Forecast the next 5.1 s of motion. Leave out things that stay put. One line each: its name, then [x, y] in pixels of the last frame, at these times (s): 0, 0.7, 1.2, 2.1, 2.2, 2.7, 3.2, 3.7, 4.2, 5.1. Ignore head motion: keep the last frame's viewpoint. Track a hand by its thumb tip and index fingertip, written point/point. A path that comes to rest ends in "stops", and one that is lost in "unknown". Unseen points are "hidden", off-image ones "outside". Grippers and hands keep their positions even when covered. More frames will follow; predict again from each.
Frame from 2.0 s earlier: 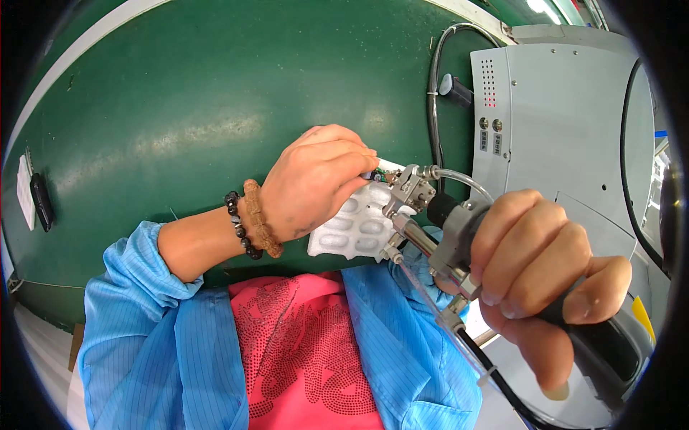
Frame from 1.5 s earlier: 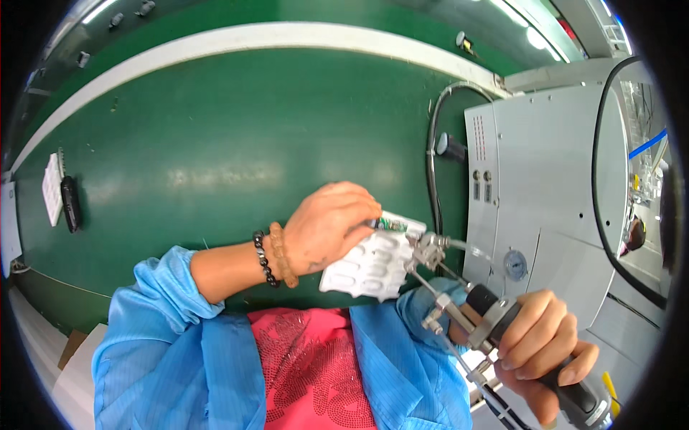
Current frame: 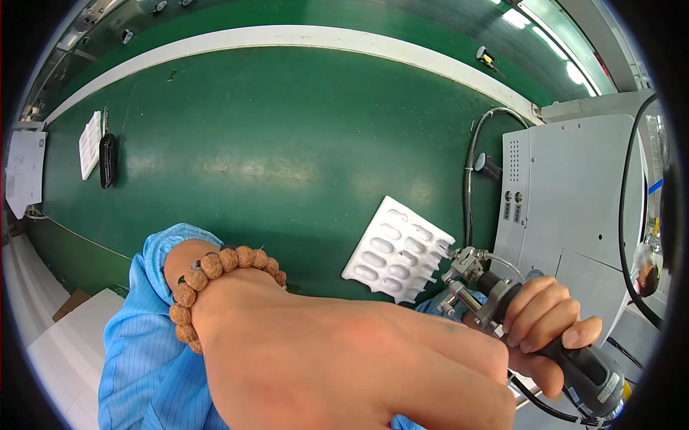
gray electric screwdriver with screw feeder: [533, 326] [542, 328] [548, 329] [555, 331] [558, 334] [558, 334] [557, 353] [545, 311] [541, 296] [534, 287]
small black part with green circuit board: [487, 58] [487, 58] [487, 58] [487, 58] [474, 33] [514, 117] [446, 240] [423, 220] [420, 214] [416, 219]
left hand: outside [344, 146]/[360, 131] [343, 120]/[344, 79] [429, 45]/[442, 28] [431, 46]/[445, 33] [431, 122]/[443, 103] [404, 234]/[419, 220] [400, 235]/[414, 217] stops
right hand: [533, 410]/[570, 338] [529, 403]/[563, 335] [524, 396]/[554, 330] [529, 393]/[556, 335] [532, 401]/[561, 338] [529, 398]/[558, 338] [516, 422]/[560, 352] [524, 410]/[566, 316] [532, 402]/[567, 297] [514, 380]/[555, 287]

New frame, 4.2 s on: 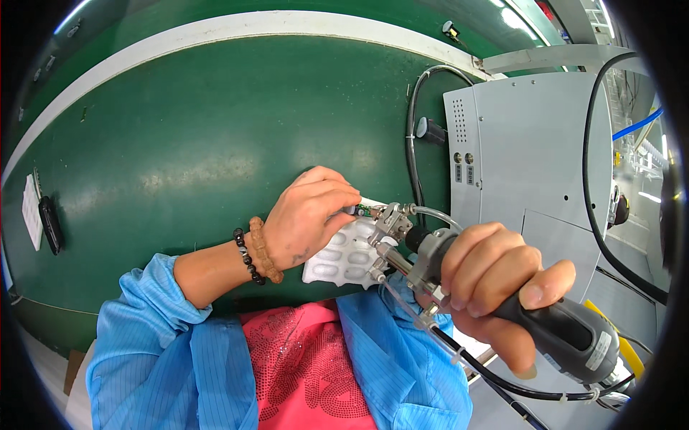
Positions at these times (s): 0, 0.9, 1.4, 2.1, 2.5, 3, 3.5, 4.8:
gray electric screwdriver with screw feeder: [506, 292] [496, 291] [532, 338] [523, 329] [530, 331] [542, 311] [544, 299] [510, 301]
small black part with green circuit board: [361, 210] [358, 217] [372, 223] outside stops
small black part with green circuit board: [451, 30] [451, 30] [451, 30] [451, 30] [451, 30] [451, 30] [394, 8] [361, 216]
left hand: [348, 219]/[357, 200] [346, 222]/[356, 205] [348, 217]/[354, 199] [324, 251]/[335, 232] [325, 266]/[337, 247] [346, 179]/[355, 152] [373, 18]/[386, 5] [341, 226]/[347, 204]
right hand: [510, 390]/[534, 298] [486, 382]/[520, 290] [534, 408]/[560, 357] [519, 380]/[534, 324] [522, 371]/[532, 313] [528, 354]/[540, 295] [521, 363]/[538, 298] [503, 387]/[534, 315]

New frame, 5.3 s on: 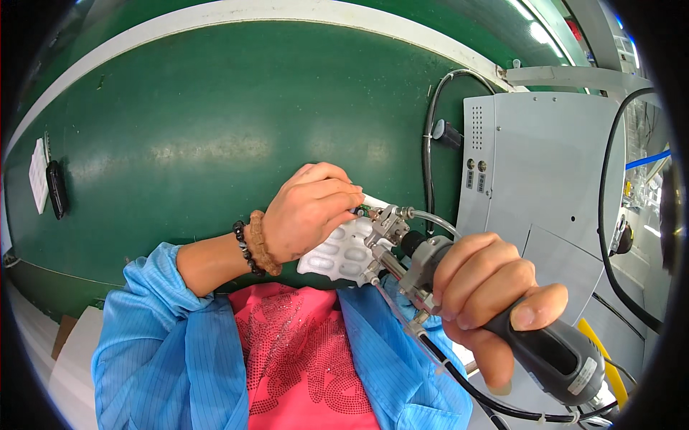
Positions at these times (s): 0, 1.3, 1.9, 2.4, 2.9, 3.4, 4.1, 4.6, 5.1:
gray electric screwdriver with screw feeder: [500, 306] [528, 343] [511, 352] [534, 320] [531, 330] [527, 317] [516, 308] [521, 312] [523, 316]
white molded plastic tray: [344, 241] [344, 241] [353, 184] stops
left hand: [349, 220]/[360, 200] [342, 211]/[349, 176] [341, 220]/[352, 203] [337, 220]/[351, 204] [333, 222]/[347, 205] stops
right hand: [481, 395]/[523, 321] [517, 403]/[546, 349] [485, 400]/[517, 336] [523, 318]/[546, 282] [484, 298]/[530, 316] [478, 292]/[515, 305] [456, 293]/[508, 302] [466, 289]/[510, 303] [466, 299]/[506, 306]

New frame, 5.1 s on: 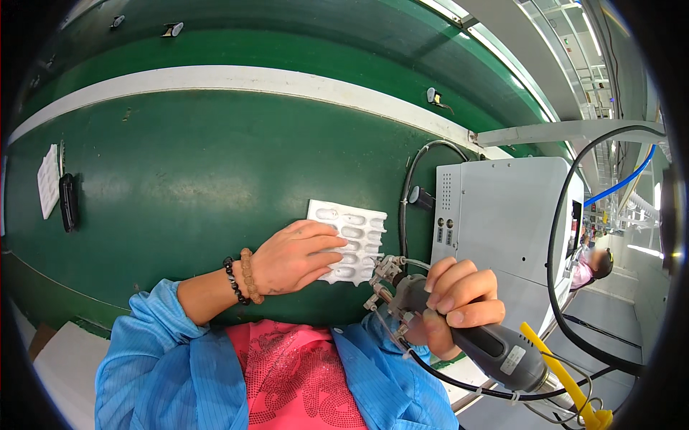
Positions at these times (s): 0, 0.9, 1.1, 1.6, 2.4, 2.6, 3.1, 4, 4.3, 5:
gray electric screwdriver with screw feeder: [465, 326] [471, 332] [466, 328] [475, 329] [479, 340] [479, 337] [471, 309] [448, 292] [443, 291] [490, 338]
white molded plastic tray: [344, 242] [344, 242] [344, 242] [344, 242] [344, 242] [344, 242] [344, 263] stops
small black part with green circuit board: [434, 97] [434, 97] [434, 97] [422, 86] [364, 225] [360, 226] [351, 240] [344, 236] [343, 237] [349, 235]
left hand: [325, 272]/[339, 258] [348, 219]/[360, 208] [378, 115]/[388, 103] [410, 94]/[411, 86] [334, 220]/[343, 203] [336, 223]/[344, 205] [336, 249]/[339, 231] stops
right hand: [423, 316]/[453, 321] [422, 319]/[459, 329] [425, 323]/[459, 333] [433, 336]/[464, 341] [461, 395]/[475, 334] [468, 400]/[479, 332] [477, 384]/[479, 300] [463, 378]/[470, 292] [458, 377]/[460, 289] [514, 411]/[523, 353]

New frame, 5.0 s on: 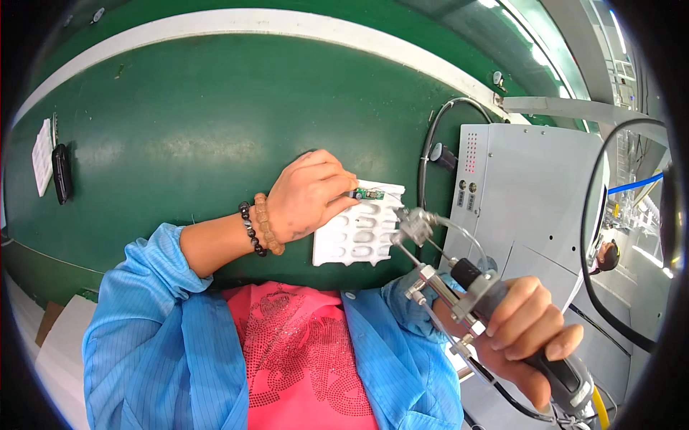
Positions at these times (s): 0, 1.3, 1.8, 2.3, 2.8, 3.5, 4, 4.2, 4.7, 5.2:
gray electric screwdriver with screw feeder: [519, 328] [518, 314] [507, 337] [501, 338] [538, 293] [521, 312] [526, 317] [524, 316] [525, 321] [521, 328]
small black part with green circuit board: [367, 193] outside stops
small black part with green circuit board: [498, 78] [498, 78] [498, 78] [498, 78] [498, 78] [498, 78] [457, 47] [458, 48] [391, 132] [376, 190]
left hand: [349, 205]/[353, 187] [344, 250]/[352, 241] [344, 246]/[351, 239] [345, 245]/[351, 239] [344, 244]/[353, 237] [355, 242]/[363, 235] [442, 57]/[454, 44] [442, 53]/[448, 44] [361, 138]/[370, 119] [352, 191]/[361, 176]
right hand: [530, 413]/[552, 351] [507, 379]/[526, 313] [499, 393]/[511, 336] [498, 390]/[511, 334] [538, 340]/[545, 287] [516, 359]/[530, 310] [522, 367]/[532, 320] [523, 366]/[532, 318] [517, 373]/[530, 320] [516, 383]/[532, 328]

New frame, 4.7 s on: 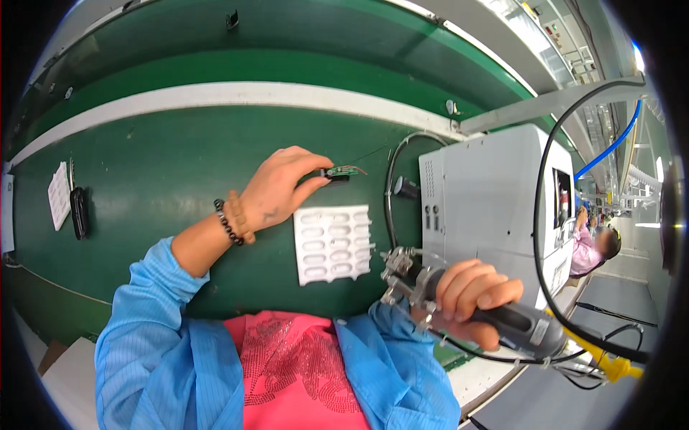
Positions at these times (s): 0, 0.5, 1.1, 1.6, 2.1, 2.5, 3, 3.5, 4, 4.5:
gray electric screwdriver with screw feeder: [479, 304] [474, 310] [434, 280] [419, 272] [416, 273] [408, 258] [475, 314] [472, 306] [476, 295] [474, 292]
small black part with green circuit board: [336, 173] [334, 227] [326, 230] [321, 228] [322, 229] [322, 228] [330, 229] [300, 75] [299, 26] [299, 26]
small black part with green circuit board: [452, 107] [452, 107] [452, 107] [452, 107] [452, 107] [452, 107] [452, 107] [452, 107] [404, 88] [381, 136]
left hand: [322, 182]/[327, 166] [323, 228]/[328, 213] [322, 240]/[327, 222] [323, 242]/[327, 225] [323, 243]/[328, 225] [323, 242]/[328, 226] [322, 239]/[324, 222] [294, 87]/[287, 75] [392, 102]/[398, 90] [369, 144]/[374, 129]
right hand: [485, 354]/[485, 303] [486, 365]/[486, 308] [455, 347]/[449, 274] [441, 342]/[437, 265] [435, 344]/[433, 262] [421, 320]/[425, 250] [500, 377]/[505, 317] [480, 359]/[484, 303] [484, 350]/[487, 297] [485, 352]/[488, 293]

